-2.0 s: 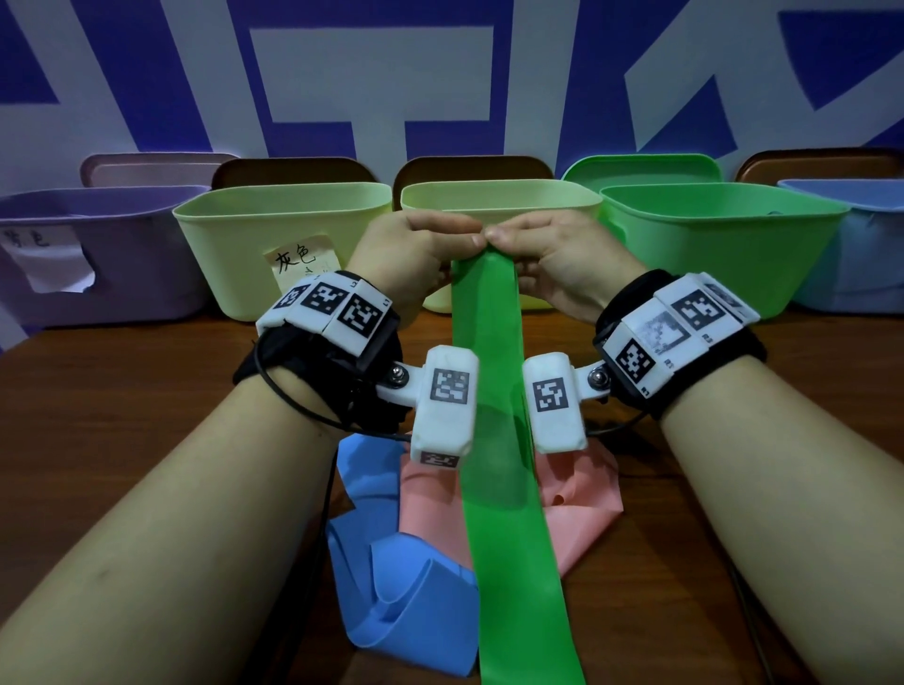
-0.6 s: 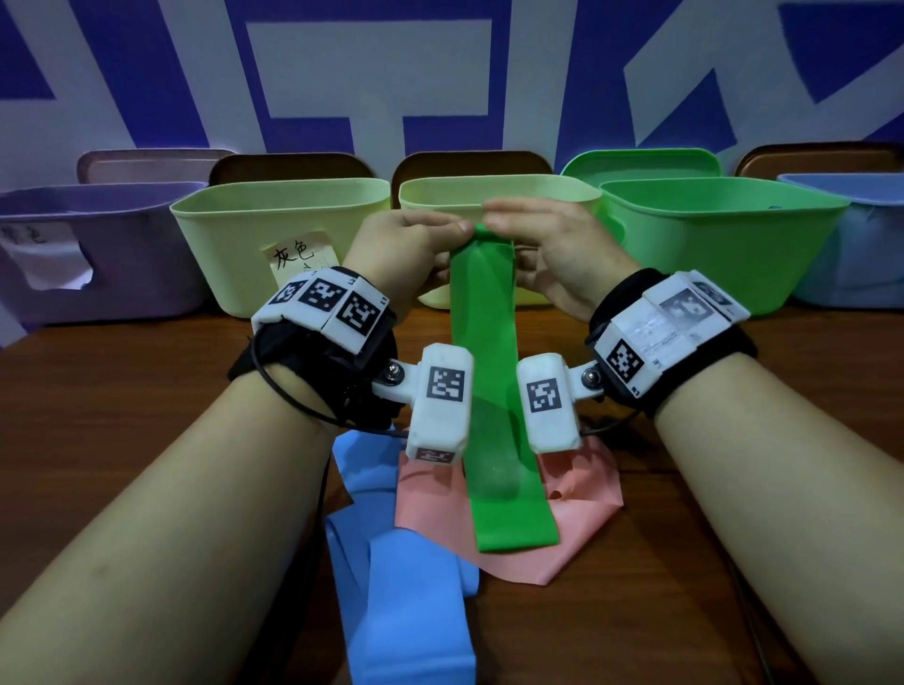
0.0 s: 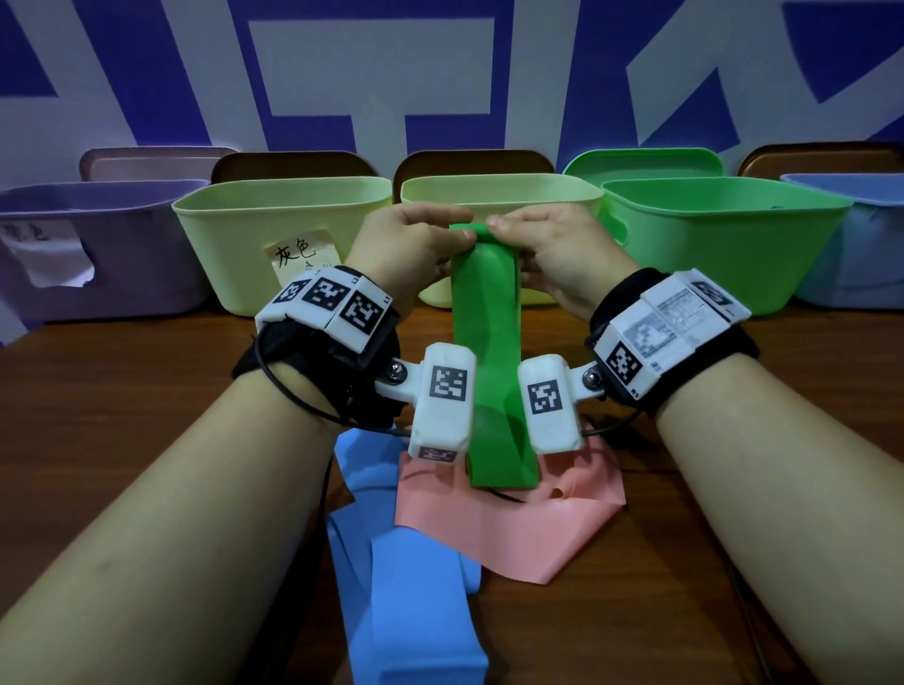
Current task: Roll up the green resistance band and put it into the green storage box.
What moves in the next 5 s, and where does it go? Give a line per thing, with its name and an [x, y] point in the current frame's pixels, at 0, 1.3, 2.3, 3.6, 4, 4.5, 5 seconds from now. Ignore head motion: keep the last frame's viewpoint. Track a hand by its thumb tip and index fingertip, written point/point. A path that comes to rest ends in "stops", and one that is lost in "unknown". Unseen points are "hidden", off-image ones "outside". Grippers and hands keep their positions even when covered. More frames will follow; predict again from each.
green resistance band: [492, 353] [491, 288] [489, 256] [485, 245] [492, 226] [494, 183] outside
left hand: [470, 236]/[474, 215] [476, 225]/[476, 212] [486, 242]/[489, 234] [469, 241]/[473, 223] [478, 206]/[488, 229] [481, 203]/[486, 180] outside
right hand: [484, 219]/[479, 232] [490, 216]/[485, 221] [492, 215]/[495, 211] [485, 214]/[476, 228] [491, 222]/[487, 203] [498, 204]/[484, 190] outside

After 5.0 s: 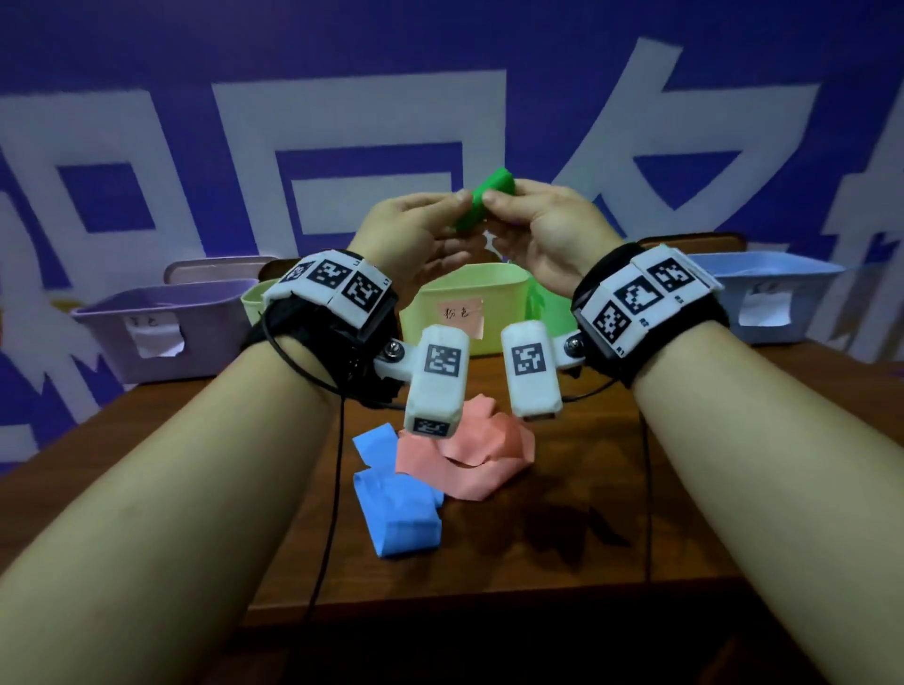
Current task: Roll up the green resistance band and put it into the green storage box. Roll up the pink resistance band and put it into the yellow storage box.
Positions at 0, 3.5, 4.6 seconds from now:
green resistance band: [486, 199] [579, 303] hidden
left hand: [471, 195]/[476, 202] [528, 240]/[534, 235] [463, 357]/[461, 365]
right hand: [483, 201]/[472, 195] [574, 289]/[574, 303] [479, 363]/[483, 369]

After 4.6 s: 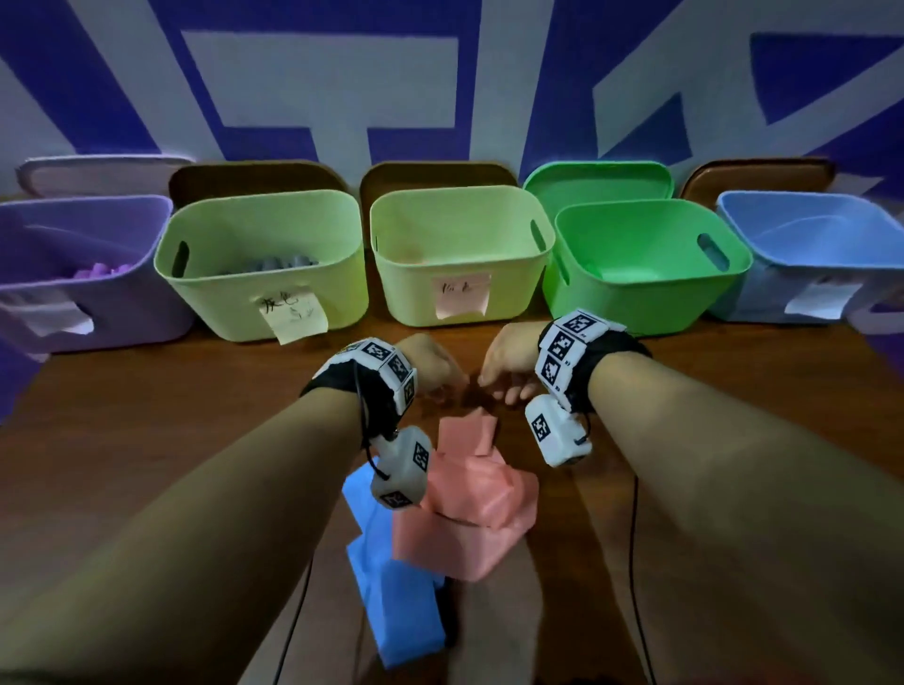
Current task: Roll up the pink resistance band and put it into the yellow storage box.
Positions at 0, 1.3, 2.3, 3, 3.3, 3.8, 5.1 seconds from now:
pink resistance band: [470, 469] [467, 552] [472, 544] [477, 516] [461, 534] [479, 563] [517, 461]
left hand: [463, 378]/[461, 383] [422, 393]/[412, 425] [469, 414]/[471, 415] [440, 418]/[454, 422] [419, 382]/[432, 371] [451, 398]/[454, 396] [425, 488]/[436, 472]
right hand: [482, 383]/[486, 388] [442, 481]/[451, 497] [515, 357]/[511, 379] [518, 385]/[524, 390] [506, 390]/[489, 388] [472, 383]/[473, 383] [625, 322]/[621, 334]

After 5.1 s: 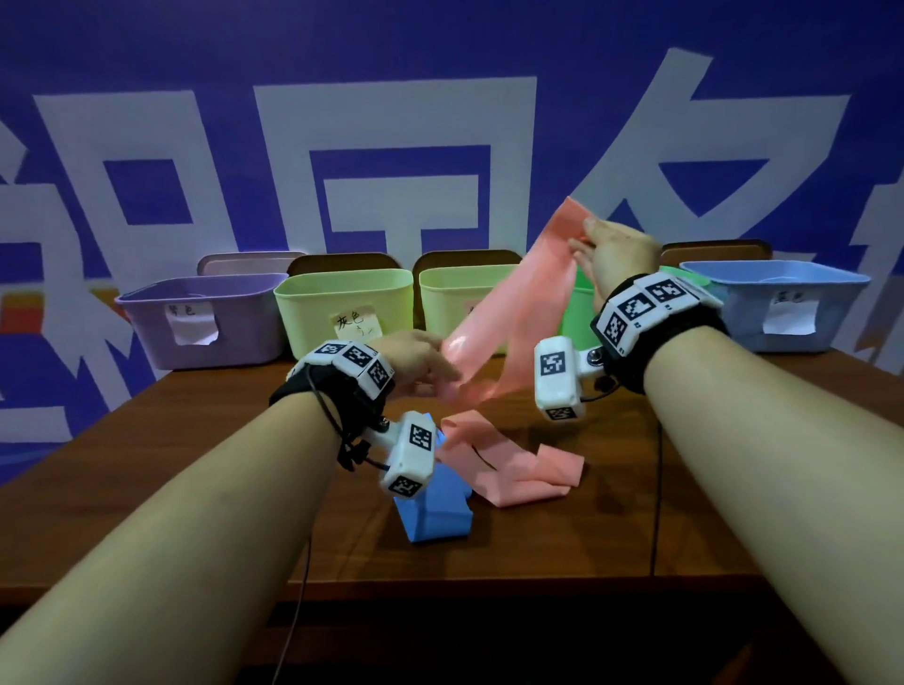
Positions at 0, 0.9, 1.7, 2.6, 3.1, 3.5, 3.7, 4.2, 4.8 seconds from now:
pink resistance band: [520, 308] [484, 288] [513, 400] [502, 359] [505, 326] [490, 395] [483, 406] [473, 424] [483, 330]
left hand: [454, 380]/[463, 370] [448, 242]/[439, 252] [495, 220]/[497, 233] [492, 189]/[504, 197] [491, 138]/[505, 154] [487, 234]/[490, 243] [479, 288]/[481, 295] [466, 290]/[468, 300] [473, 189]/[473, 208]
right hand: [581, 227]/[577, 227] [506, 173]/[497, 186] [509, 221]/[512, 243] [513, 213]/[491, 203] [520, 134]/[529, 163] [502, 233]/[512, 243] [491, 293]/[490, 301] [473, 290]/[475, 302] [484, 193]/[484, 214]

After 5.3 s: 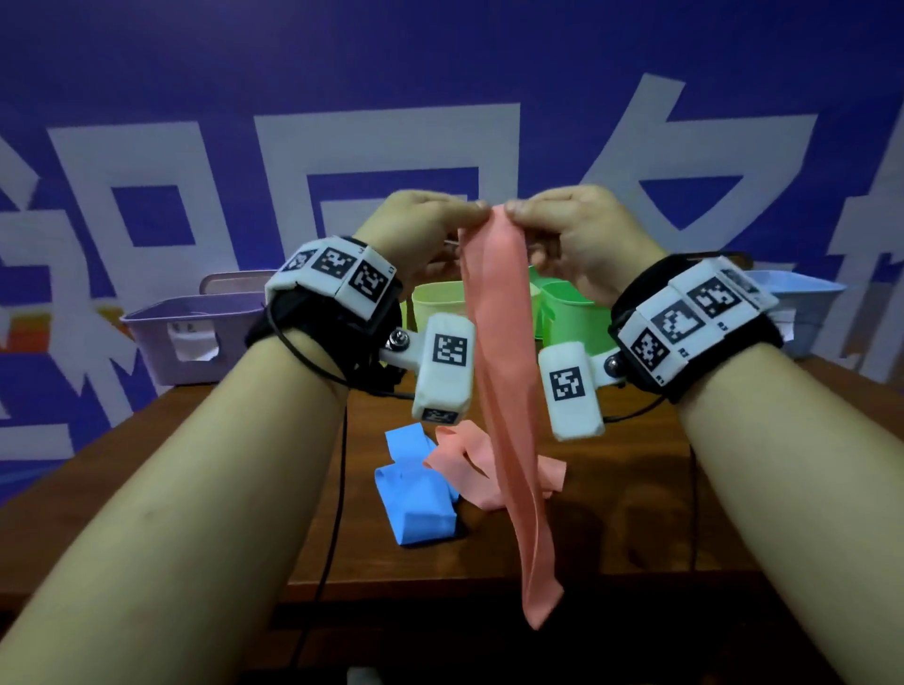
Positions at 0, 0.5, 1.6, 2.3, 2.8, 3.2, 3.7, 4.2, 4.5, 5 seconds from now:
pink resistance band: [508, 403] [484, 440] [480, 423] [487, 414] [482, 416] [480, 414] [484, 413] [488, 413] [486, 407] [485, 403]
left hand: [487, 210]/[490, 222] [471, 324]/[471, 329] [466, 320]/[468, 317] [475, 310]/[476, 317] [470, 317]/[472, 323] [467, 321]/[471, 318] [468, 324]/[470, 314] [473, 317]/[472, 309] stops
right hand: [504, 208]/[508, 226] [474, 314]/[475, 331] [477, 319]/[476, 317] [476, 315]/[476, 310] [475, 312]/[474, 319] [476, 318]/[474, 313] stops

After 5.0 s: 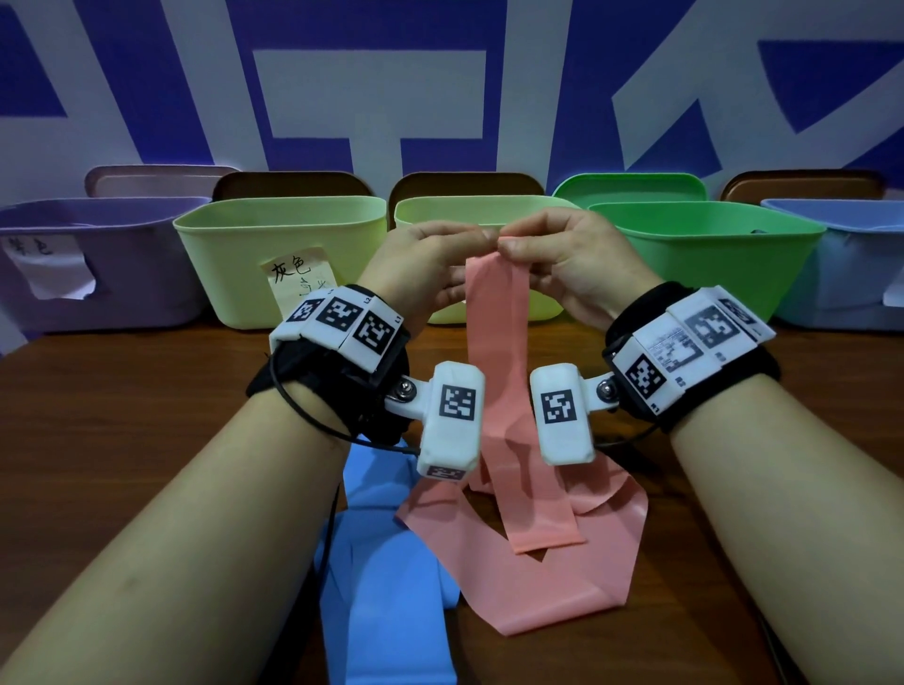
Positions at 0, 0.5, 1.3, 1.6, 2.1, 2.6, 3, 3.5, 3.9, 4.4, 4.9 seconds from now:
pink resistance band: [506, 400] [505, 386] [490, 357] [483, 344] [477, 343] [472, 336] [483, 331] [474, 318] [469, 307] [474, 304] [491, 292]
left hand: [494, 240]/[495, 237] [490, 252]/[491, 237] [477, 231]/[482, 245] [467, 226]/[474, 237] [470, 224]/[487, 236] [465, 232]/[460, 220] [474, 240]/[466, 223] [470, 242]/[465, 225] [474, 233]/[475, 235] [477, 230]/[482, 239] [474, 225]/[482, 241]
right hand: [496, 248]/[498, 238] [495, 238]/[496, 243] [490, 240]/[495, 234] [508, 220]/[498, 224] [499, 227]/[497, 231] [493, 236]/[499, 226] [498, 233]/[495, 234] [487, 231]/[484, 231] [492, 246]/[488, 222] [487, 239]/[489, 220] [493, 228]/[486, 231]

